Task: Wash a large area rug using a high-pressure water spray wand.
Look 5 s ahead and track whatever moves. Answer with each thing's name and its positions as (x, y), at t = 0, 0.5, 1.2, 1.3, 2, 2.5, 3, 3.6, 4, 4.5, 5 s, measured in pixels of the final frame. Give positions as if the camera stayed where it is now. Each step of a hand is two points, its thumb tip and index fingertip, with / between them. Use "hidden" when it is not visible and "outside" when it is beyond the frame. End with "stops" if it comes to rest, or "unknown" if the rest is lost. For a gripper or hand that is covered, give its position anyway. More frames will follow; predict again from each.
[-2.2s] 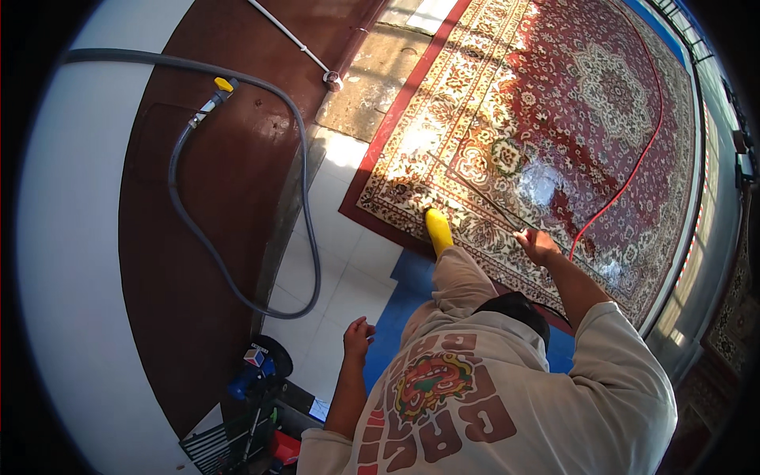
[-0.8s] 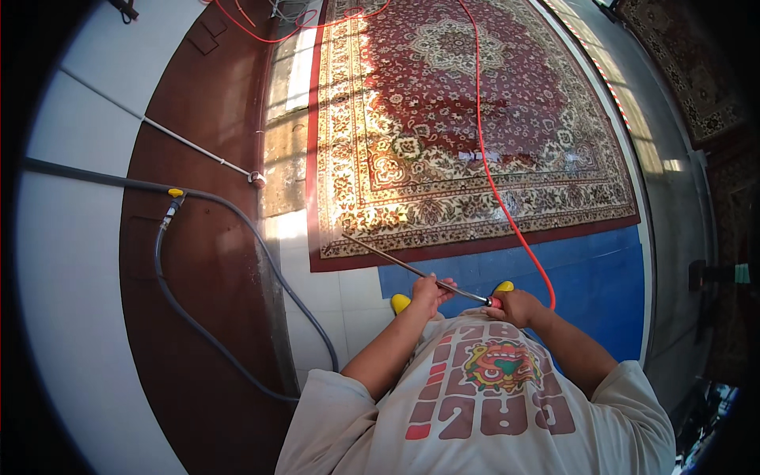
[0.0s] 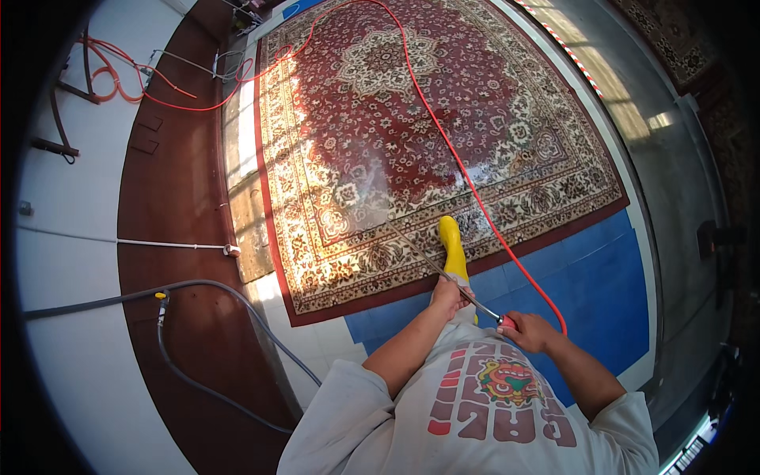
metal spray wand with red handle: (458, 289) (471, 170) (533, 137) (543, 128) (563, 79) (559, 48) (558, 29) outside outside outside outside
long red pressure hose: (425, 102) (403, 49) (435, 10) (449, 9) outside outside outside outside outside outside (385, 4)
left hand: (453, 276)/(455, 275) (484, 178)/(483, 178) (518, 141)/(521, 142) (528, 134)/(530, 136) (560, 89)/(561, 92) (555, 54)/(558, 57) (549, 35)/(553, 36) (563, 22)/(569, 34) (556, 9)/(569, 23) outside outside
right hand: (500, 329)/(509, 323) (532, 205)/(542, 212) (570, 128)/(575, 141) (582, 121)/(589, 134) (609, 81)/(615, 91) (592, 38)/(597, 48) (580, 17)/(588, 27) outside/(567, 3) outside outside outside

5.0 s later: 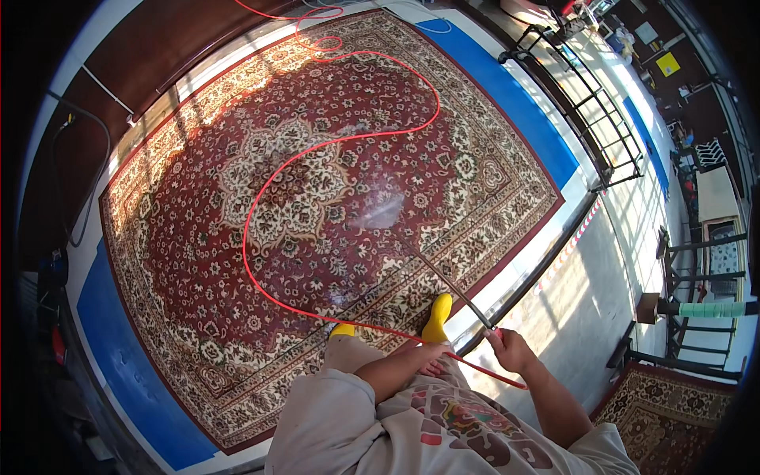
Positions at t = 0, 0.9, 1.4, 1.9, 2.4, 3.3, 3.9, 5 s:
metal spray wand with red handle: (458, 292) (523, 206) (545, 235) (526, 265) (470, 190) (474, 126) (438, 52) (461, 56)
long red pressure hose: (297, 154) (342, 130) (417, 119) (492, 117) (468, 71) (451, 50) (431, 25) (436, 32)
left hand: (449, 346)/(446, 357) (456, 275)/(460, 276) (574, 302)/(577, 281) (404, 298)/(396, 292) (379, 303)/(374, 305) (346, 195)/(347, 201) (380, 108)/(373, 113) (359, 110)/(358, 116)
right hand: (487, 330)/(495, 344) (584, 255)/(588, 274) (626, 281)/(627, 287) (559, 296)/(563, 306) (521, 240)/(526, 247) (510, 152)/(516, 161) (473, 75)/(479, 83) (494, 79)/(500, 90)

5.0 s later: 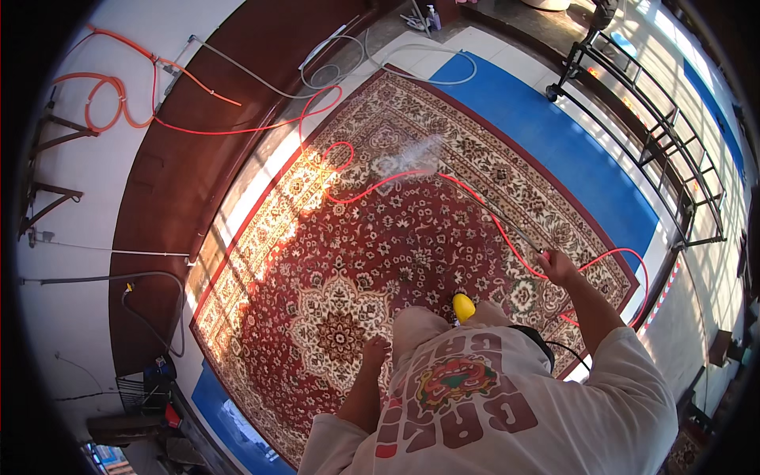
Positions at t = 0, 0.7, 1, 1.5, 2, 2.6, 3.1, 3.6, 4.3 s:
metal spray wand with red handle: (493, 214) (479, 195) (449, 142) (404, 91) (458, 92) (429, 63) (432, 67) (495, 139) (499, 94)
long red pressure hose: (449, 177) (398, 160) (393, 149) (368, 133) (372, 135) (359, 141) (352, 152) (369, 168) (405, 127)
left hand: (382, 339)/(384, 336) (353, 233)/(356, 235) (339, 207)/(341, 208) (341, 208)/(346, 208) (360, 182)/(361, 184) (359, 195)/(360, 197) (350, 201)/(349, 201) (356, 266)/(358, 265) (376, 167)/(379, 168)
right hand: (538, 258)/(548, 265) (516, 221)/(531, 233) (484, 168)/(499, 180) (441, 104)/(453, 113) (486, 101)/(497, 109) (460, 70)/(473, 79) (465, 79)/(479, 88) (539, 146)/(559, 156) (534, 104)/(549, 113)

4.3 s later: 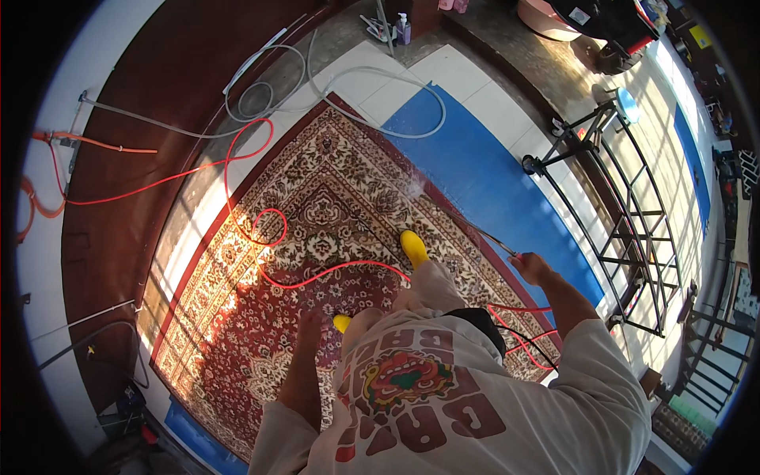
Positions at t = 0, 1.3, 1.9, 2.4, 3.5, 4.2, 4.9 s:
metal spray wand with red handle: (473, 227) (509, 252) (494, 300) (532, 324) (486, 249) (427, 136) (376, 78)
long red pressure hose: (350, 264) (374, 276) (405, 329) (465, 328) (424, 267) (375, 217) (336, 199)
left hand: (318, 314)/(321, 313) (376, 309)/(372, 301) (472, 315)/(465, 300) (527, 322)/(524, 318) (481, 243)/(481, 246) (381, 241)/(387, 246) (392, 226)/(387, 228)
right hand: (512, 259)/(524, 270) (556, 286)/(564, 289) (523, 333)/(531, 327) (559, 362)/(560, 353) (515, 276)/(518, 268) (451, 156)/(458, 156) (406, 93)/(415, 96)

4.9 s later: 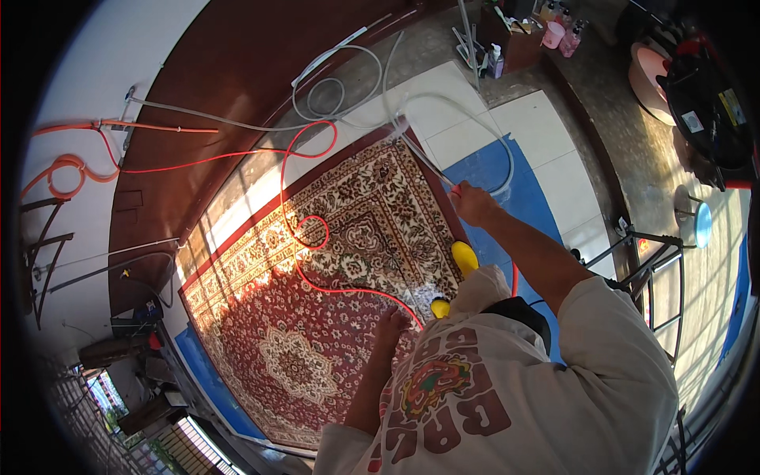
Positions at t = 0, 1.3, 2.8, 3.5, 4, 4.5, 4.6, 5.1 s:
metal spray wand with red handle: (427, 163) (439, 347) (406, 449) (365, 452) (421, 474) (369, 469) (358, 468) (362, 474)
long red pressure hose: (350, 291) (330, 330) (352, 376) (343, 422) (379, 434) (353, 464) (345, 465) (332, 458)
left hand: (397, 313)/(396, 307) (389, 358)/(390, 360) (421, 429)/(426, 427) (378, 446)/(379, 438) (376, 454)/(377, 452) (373, 467)/(370, 457) (369, 471)/(362, 460) (370, 472)/(373, 470)
right hand: (453, 194)/(465, 193) (490, 389)/(501, 382) outside/(441, 472) outside outside outside outside outside

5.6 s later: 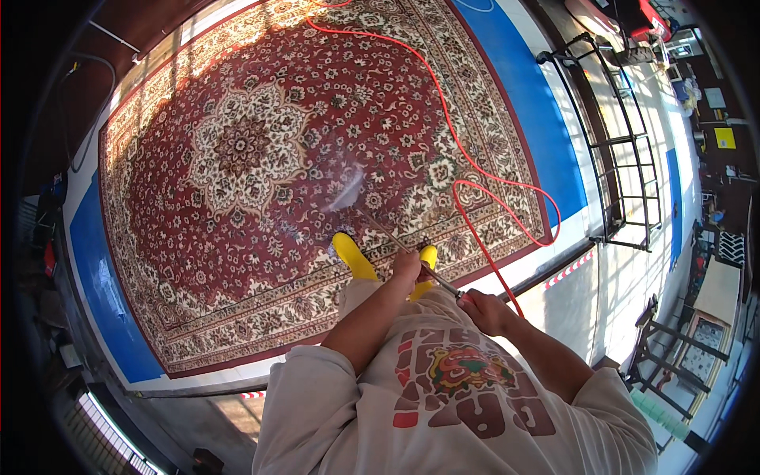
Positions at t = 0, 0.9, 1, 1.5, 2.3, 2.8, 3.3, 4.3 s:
metal spray wand with red handle: (418, 262) (477, 252) (477, 243) (433, 127) (374, 48) (360, 2) outside (316, 45)
long red pressure hose: (444, 104) (494, 102) (486, 91) (433, 22) outside outside outside (427, 26)
left hand: (415, 251)/(418, 253) (472, 243)/(477, 252) (474, 238)/(480, 248) (433, 127)/(441, 140) (393, 55)/(396, 62) (374, 9)/(376, 16) outside (322, 48)/(320, 53)
right hand: (462, 302)/(469, 304) (515, 290)/(514, 300) (515, 278)/(516, 290) (472, 154)/(478, 172) (403, 51)/(410, 70) (381, 3)/(389, 18) outside (303, 47)/(310, 64)

